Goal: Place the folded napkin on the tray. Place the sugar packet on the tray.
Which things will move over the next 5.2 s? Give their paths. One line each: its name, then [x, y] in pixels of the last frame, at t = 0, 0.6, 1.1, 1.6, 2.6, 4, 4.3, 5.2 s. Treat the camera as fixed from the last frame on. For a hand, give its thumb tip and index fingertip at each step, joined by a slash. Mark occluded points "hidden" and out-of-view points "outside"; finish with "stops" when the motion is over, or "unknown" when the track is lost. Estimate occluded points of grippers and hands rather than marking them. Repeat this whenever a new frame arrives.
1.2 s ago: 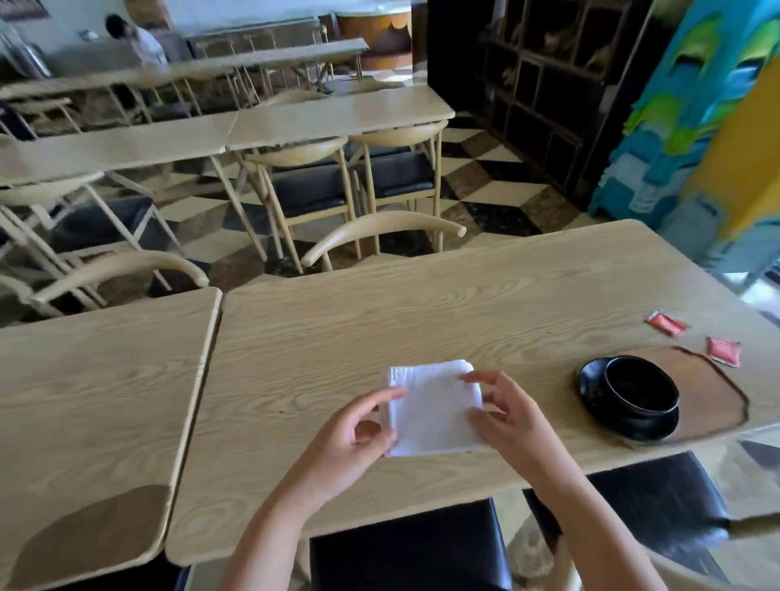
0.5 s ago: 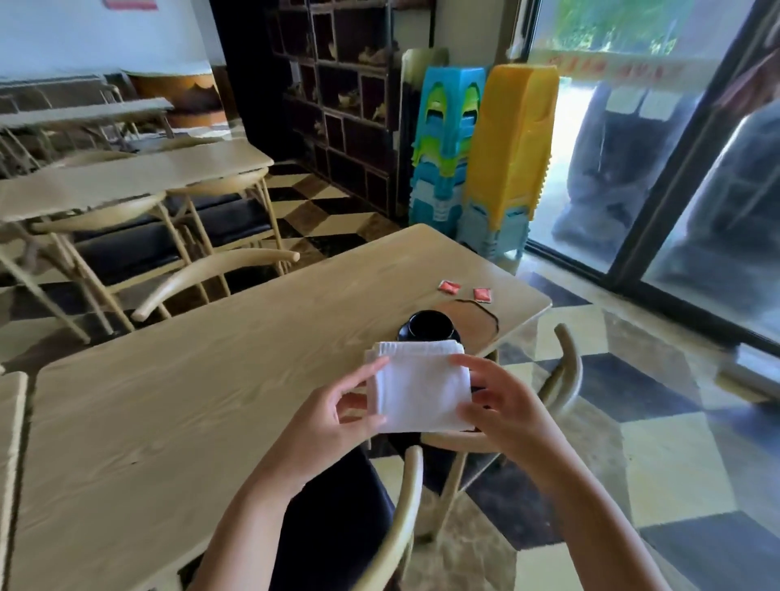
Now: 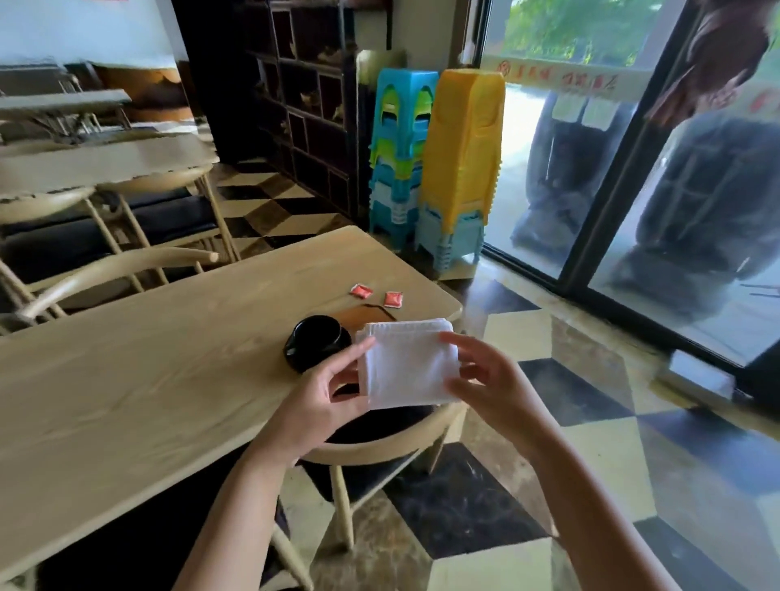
folded white napkin: [409, 363] [435, 319] [396, 308] [382, 312] [359, 320] stops
red sugar packet: [361, 291] [361, 291] [361, 291] [361, 291] [361, 291] [365, 293] [373, 283] [381, 279]
red sugar packet: [392, 299] [392, 299] [392, 299] [392, 299] [392, 299] [393, 304] [394, 279] [383, 278]
left hand: [384, 403]/[380, 339] [429, 337]/[409, 304] [376, 333]/[373, 305] [371, 334]/[359, 312] [393, 338]/[369, 332] [361, 295]/[354, 289] [369, 285]/[370, 278] [382, 286]/[385, 277]
right hand: [447, 381]/[436, 331] [463, 332]/[449, 299] [417, 315]/[405, 295] [398, 317]/[386, 303] [378, 323]/[366, 318] [390, 302]/[390, 295] [396, 277]/[393, 267] [383, 274]/[388, 280]

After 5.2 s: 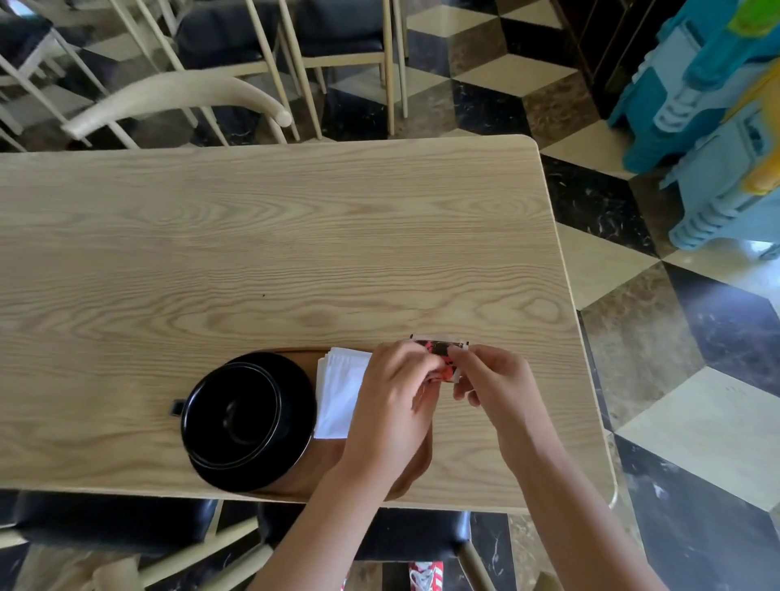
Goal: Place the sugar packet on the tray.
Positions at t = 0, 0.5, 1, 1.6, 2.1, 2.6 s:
red sugar packet: [438, 358] [421, 381] [363, 471] [360, 470] [360, 469] [349, 482]
red sugar packet: [442, 359] [424, 384] [361, 475] [355, 473] [354, 472] [341, 483]
left hand: [432, 372]/[446, 362] [394, 369]/[403, 382] [336, 467]/[338, 459] [333, 469]/[334, 464] [330, 470]/[329, 461] [325, 471]/[327, 443]
right hand: [451, 345]/[445, 377] [441, 371]/[450, 407] [387, 460]/[382, 460] [386, 457]/[384, 454] [386, 455]/[385, 454] [365, 460]/[371, 439]

